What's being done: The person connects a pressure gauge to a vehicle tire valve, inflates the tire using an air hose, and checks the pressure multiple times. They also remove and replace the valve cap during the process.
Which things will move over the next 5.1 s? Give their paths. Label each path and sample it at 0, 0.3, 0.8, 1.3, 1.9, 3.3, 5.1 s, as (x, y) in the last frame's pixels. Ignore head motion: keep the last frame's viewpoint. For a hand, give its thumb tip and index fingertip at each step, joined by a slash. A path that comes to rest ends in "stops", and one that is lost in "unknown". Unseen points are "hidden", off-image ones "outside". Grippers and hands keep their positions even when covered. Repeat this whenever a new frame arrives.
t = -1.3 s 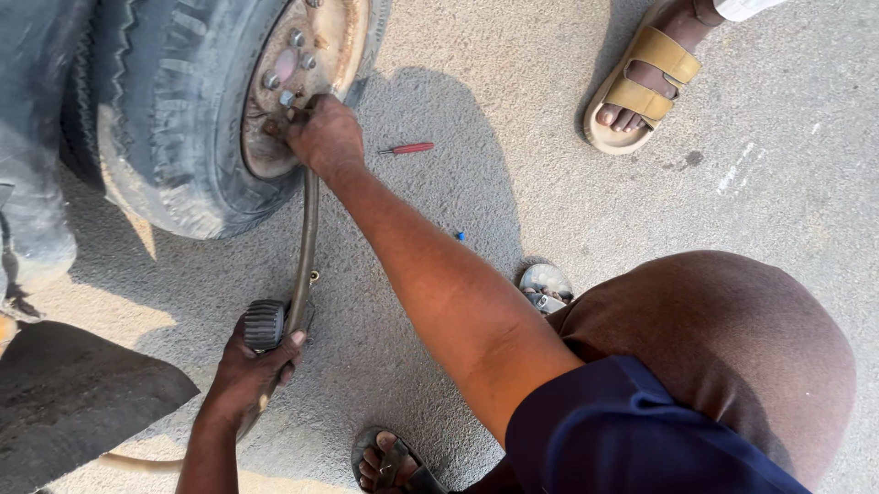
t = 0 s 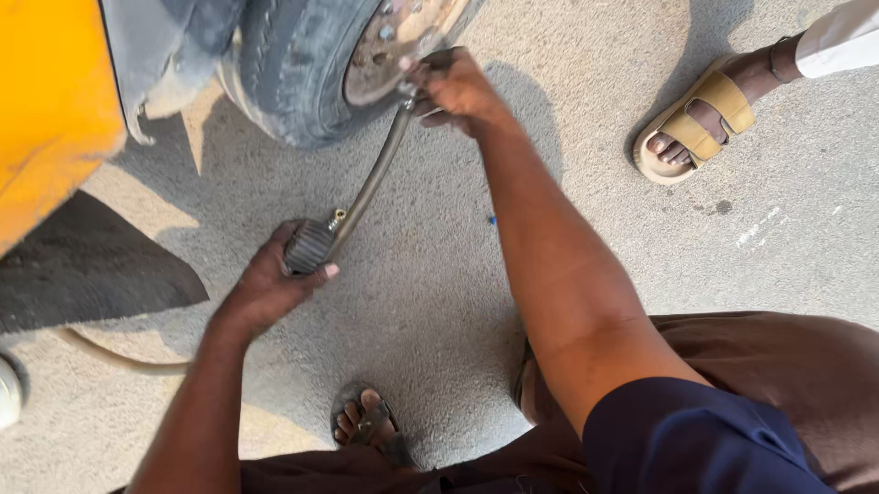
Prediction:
tire pressure gauge with air hose: (310, 246) (305, 248) (306, 260) (317, 265) (319, 266) (323, 272) hidden
small blue valve cap: (492, 220) hidden hidden hidden hidden (399, 33) hidden
red-handled valve tool: (468, 113) (468, 113) (468, 113) (468, 113) (468, 113) (468, 113) (710, 357)
left hand: (338, 267)/(306, 222) (332, 274)/(300, 225) (325, 292)/(291, 238) (331, 301)/(301, 242) stops
right hand: (414, 68)/(430, 77) (476, 220)/(497, 216) (448, 225)/(474, 211) (415, 67)/(426, 68) (389, 19)/(408, 42) (393, 19)/(413, 19) (709, 390)/(715, 344)

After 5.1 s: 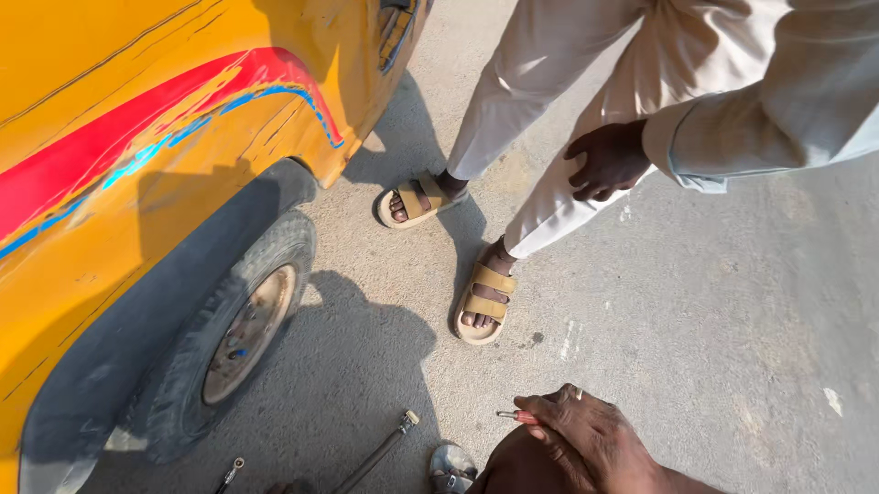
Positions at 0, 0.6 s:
red-handled valve tool: (521, 416) (486, 428)
right hand: (535, 439)/(523, 404) (491, 451)/(471, 434)

